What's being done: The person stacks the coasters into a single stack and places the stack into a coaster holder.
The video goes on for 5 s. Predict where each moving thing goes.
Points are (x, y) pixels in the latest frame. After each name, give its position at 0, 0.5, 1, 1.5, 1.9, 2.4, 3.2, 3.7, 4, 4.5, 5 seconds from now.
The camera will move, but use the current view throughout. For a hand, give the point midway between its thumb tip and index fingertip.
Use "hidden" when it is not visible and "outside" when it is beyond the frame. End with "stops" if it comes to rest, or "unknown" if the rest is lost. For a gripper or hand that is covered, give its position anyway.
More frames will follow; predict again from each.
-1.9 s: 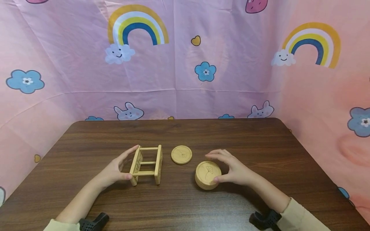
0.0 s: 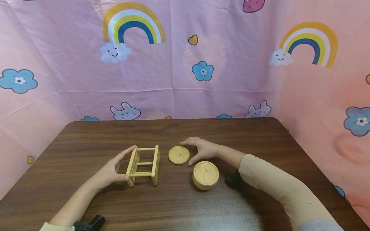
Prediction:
round wooden coaster: (179, 155) (179, 155) (179, 155) (180, 155) (182, 153) (184, 149) (190, 143) (195, 143) (198, 145) (200, 149) (203, 155)
right hand: (178, 153) (176, 155) (175, 155) (175, 155) (177, 153) (179, 149) (186, 143) (191, 143) (193, 145) (196, 150) (198, 156)

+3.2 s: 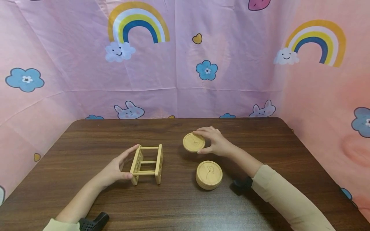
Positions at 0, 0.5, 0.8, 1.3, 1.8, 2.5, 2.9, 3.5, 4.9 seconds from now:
round wooden coaster: (194, 142) (198, 142) (201, 144) (204, 149) (206, 155) (210, 162) (211, 166) (211, 169) (210, 171)
right hand: (189, 143) (194, 143) (197, 144) (200, 149) (202, 155) (205, 163) (207, 166) (206, 170) (205, 172)

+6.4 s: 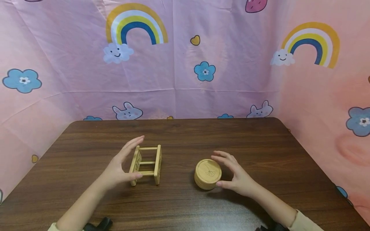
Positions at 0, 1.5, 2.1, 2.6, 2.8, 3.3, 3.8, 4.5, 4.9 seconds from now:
left hand: (137, 157) (194, 169) (198, 169) (201, 169) (202, 169) (205, 169) (205, 169) (203, 168) (201, 166)
right hand: (207, 170) (209, 177) (207, 178) (205, 179) (206, 180) (204, 180) (205, 180) (205, 179) (206, 175)

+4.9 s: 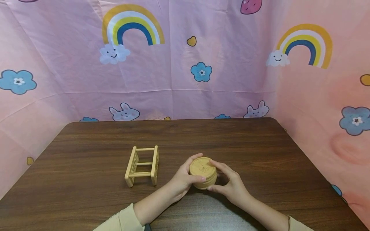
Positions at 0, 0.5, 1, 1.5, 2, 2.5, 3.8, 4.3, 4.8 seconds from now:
left hand: (198, 166) (196, 161) (198, 160) (200, 161) (201, 162) (202, 166) (199, 168) (193, 169) (188, 169)
right hand: (203, 175) (204, 169) (203, 167) (202, 168) (203, 169) (201, 171) (196, 171) (188, 174) (183, 173)

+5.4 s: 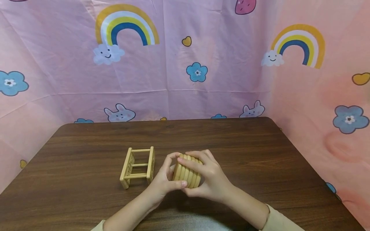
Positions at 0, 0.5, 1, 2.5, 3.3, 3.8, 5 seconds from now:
stack of round wooden coasters: (188, 171) (182, 168) (178, 167) (153, 152) (139, 152) (136, 154) (135, 159)
left hand: (180, 169) (175, 165) (171, 163) (147, 150) (135, 149) (133, 151) (131, 156)
right hand: (175, 173) (169, 170) (165, 169) (140, 155) (128, 155) (126, 155) (123, 161)

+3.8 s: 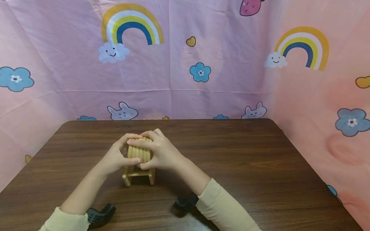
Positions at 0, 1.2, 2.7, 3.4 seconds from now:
stack of round wooden coasters: (139, 151) (138, 157) (137, 160) (139, 161)
right hand: (129, 153) (126, 159) (128, 159) (138, 156)

